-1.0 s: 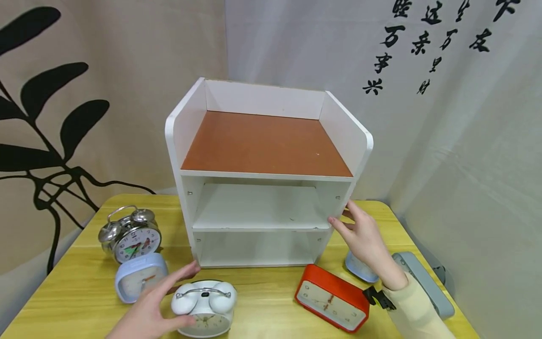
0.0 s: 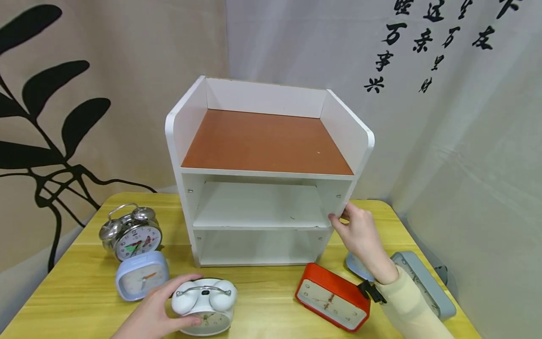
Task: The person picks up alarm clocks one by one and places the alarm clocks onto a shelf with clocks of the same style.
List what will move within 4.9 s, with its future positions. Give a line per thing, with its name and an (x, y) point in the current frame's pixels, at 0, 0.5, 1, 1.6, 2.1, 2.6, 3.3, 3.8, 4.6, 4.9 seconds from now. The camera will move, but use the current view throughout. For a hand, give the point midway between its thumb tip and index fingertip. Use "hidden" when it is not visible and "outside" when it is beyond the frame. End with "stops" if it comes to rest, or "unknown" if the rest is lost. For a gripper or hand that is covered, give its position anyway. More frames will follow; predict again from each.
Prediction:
white twin-bell alarm clock: (205, 308) (204, 307) (198, 290) (191, 266) (190, 241) (193, 218) (199, 171) (210, 141) (230, 125) (229, 120)
left hand: (197, 296) (196, 297) (186, 284) (181, 266) (181, 244) (187, 219) (185, 170) (195, 135) (220, 110) (218, 104)

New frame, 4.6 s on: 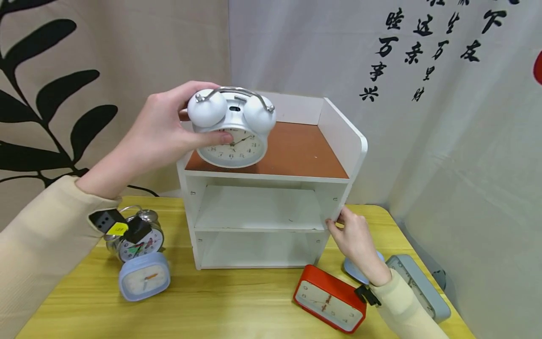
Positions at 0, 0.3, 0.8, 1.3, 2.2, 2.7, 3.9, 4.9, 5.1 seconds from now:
left hand: (224, 116) (221, 110) (221, 112) (219, 106) (216, 104) (216, 102) (217, 101) (175, 90) (160, 94)

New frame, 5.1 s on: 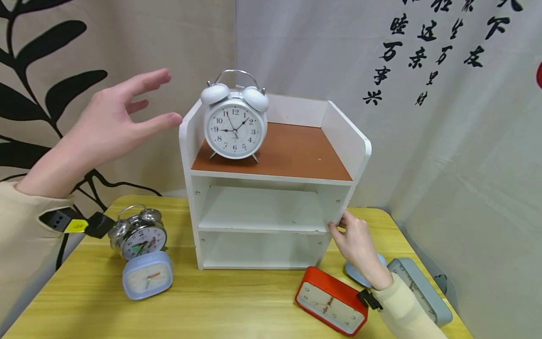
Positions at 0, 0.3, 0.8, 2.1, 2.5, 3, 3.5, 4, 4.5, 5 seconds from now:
left hand: (170, 94) (143, 111) (120, 155) (128, 211) (125, 214) (122, 221) (123, 222) (124, 223) (123, 228) (124, 231)

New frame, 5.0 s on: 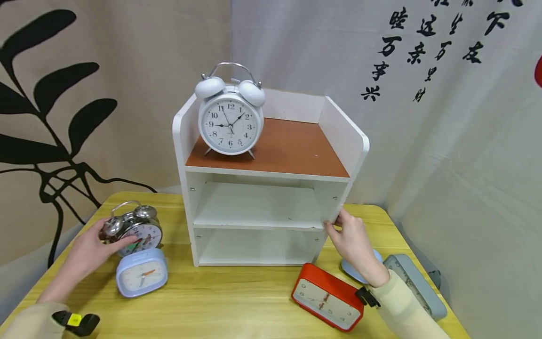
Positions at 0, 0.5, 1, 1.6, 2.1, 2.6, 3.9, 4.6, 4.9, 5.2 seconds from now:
silver twin-bell alarm clock: (135, 232) (128, 225) (119, 225) (114, 226) (113, 228) (123, 232) (192, 231) (229, 220) (243, 209) (254, 200)
left hand: (118, 229) (112, 224) (104, 222) (98, 226) (95, 230) (108, 234) (181, 233) (217, 222) (229, 212) (240, 201)

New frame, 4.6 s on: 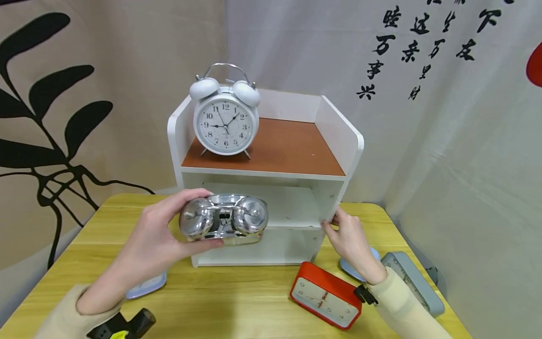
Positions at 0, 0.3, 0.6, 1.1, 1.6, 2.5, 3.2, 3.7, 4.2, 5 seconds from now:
silver twin-bell alarm clock: (224, 219) (238, 208) (249, 200) (257, 183) (276, 163) (314, 134) (321, 133) (319, 132) (321, 131) (320, 127)
left hand: (213, 222) (225, 211) (236, 200) (242, 183) (259, 164) (307, 127) (316, 123) (311, 121) (311, 118) (310, 106)

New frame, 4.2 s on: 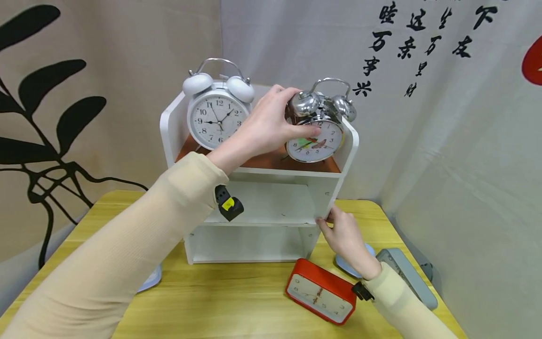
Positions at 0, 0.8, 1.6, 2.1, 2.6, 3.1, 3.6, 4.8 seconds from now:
left hand: (307, 115) (305, 103) (296, 99) (296, 99) (299, 93) (316, 97) (302, 115) (247, 162)

